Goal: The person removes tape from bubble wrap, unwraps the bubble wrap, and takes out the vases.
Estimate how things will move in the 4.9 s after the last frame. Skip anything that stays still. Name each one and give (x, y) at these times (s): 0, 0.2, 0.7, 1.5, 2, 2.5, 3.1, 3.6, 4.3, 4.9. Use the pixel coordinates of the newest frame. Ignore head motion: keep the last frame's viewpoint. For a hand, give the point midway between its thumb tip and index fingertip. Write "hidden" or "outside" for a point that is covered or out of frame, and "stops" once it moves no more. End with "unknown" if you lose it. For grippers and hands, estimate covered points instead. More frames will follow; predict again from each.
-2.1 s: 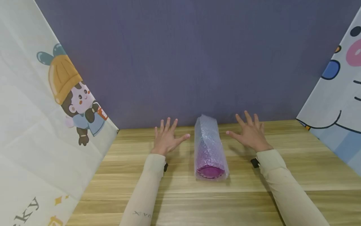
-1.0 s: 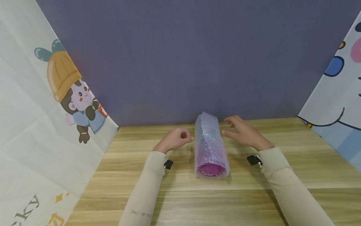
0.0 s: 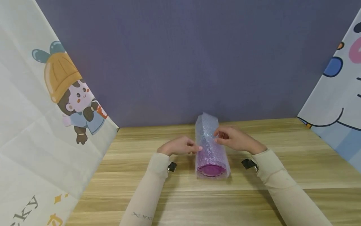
left hand: (199, 153) (200, 156) (201, 155) (206, 154) stops

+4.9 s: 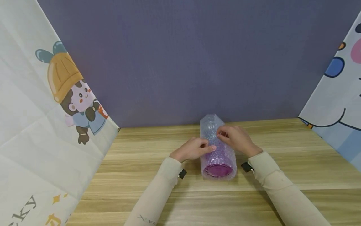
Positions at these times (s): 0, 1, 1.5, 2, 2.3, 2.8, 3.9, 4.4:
right hand: (219, 137) (219, 139) (221, 138) (227, 135) (229, 134) (231, 131) (236, 134) (242, 136)

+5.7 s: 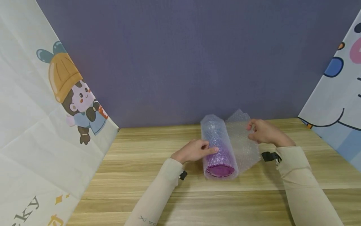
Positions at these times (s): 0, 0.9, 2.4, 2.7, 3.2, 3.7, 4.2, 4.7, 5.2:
right hand: (252, 134) (258, 133) (241, 146) (240, 153) (240, 155) (240, 150) stops

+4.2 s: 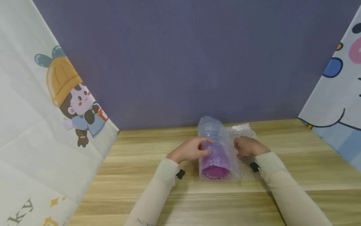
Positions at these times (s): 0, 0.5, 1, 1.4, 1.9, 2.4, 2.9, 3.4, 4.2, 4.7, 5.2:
left hand: (215, 150) (216, 153) (221, 158) (217, 171) (216, 169) (217, 166) (217, 158) (216, 155) (213, 151) (212, 148) (211, 144)

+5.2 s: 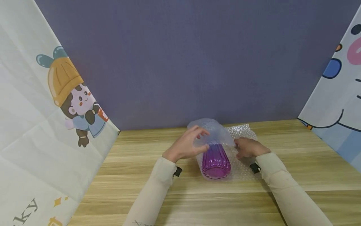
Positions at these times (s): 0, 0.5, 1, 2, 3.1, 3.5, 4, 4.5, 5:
left hand: (211, 142) (209, 139) (206, 137) (198, 135) (197, 130) (196, 129) (194, 127) (192, 125) (191, 124)

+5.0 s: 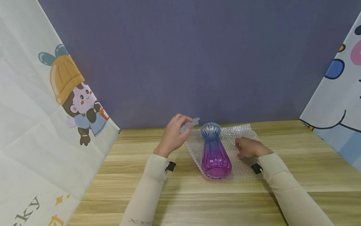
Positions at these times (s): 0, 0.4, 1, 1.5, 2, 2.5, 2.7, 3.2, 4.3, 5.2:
clear bubble wrap sheet: (219, 150) (219, 150) (219, 150) (219, 150) (218, 151) (217, 151) (217, 151) (216, 152) (213, 153) (211, 153)
left hand: (192, 126) (191, 123) (190, 122) (190, 124) (191, 127) (191, 130) (191, 132) (191, 133) (187, 147) (180, 147)

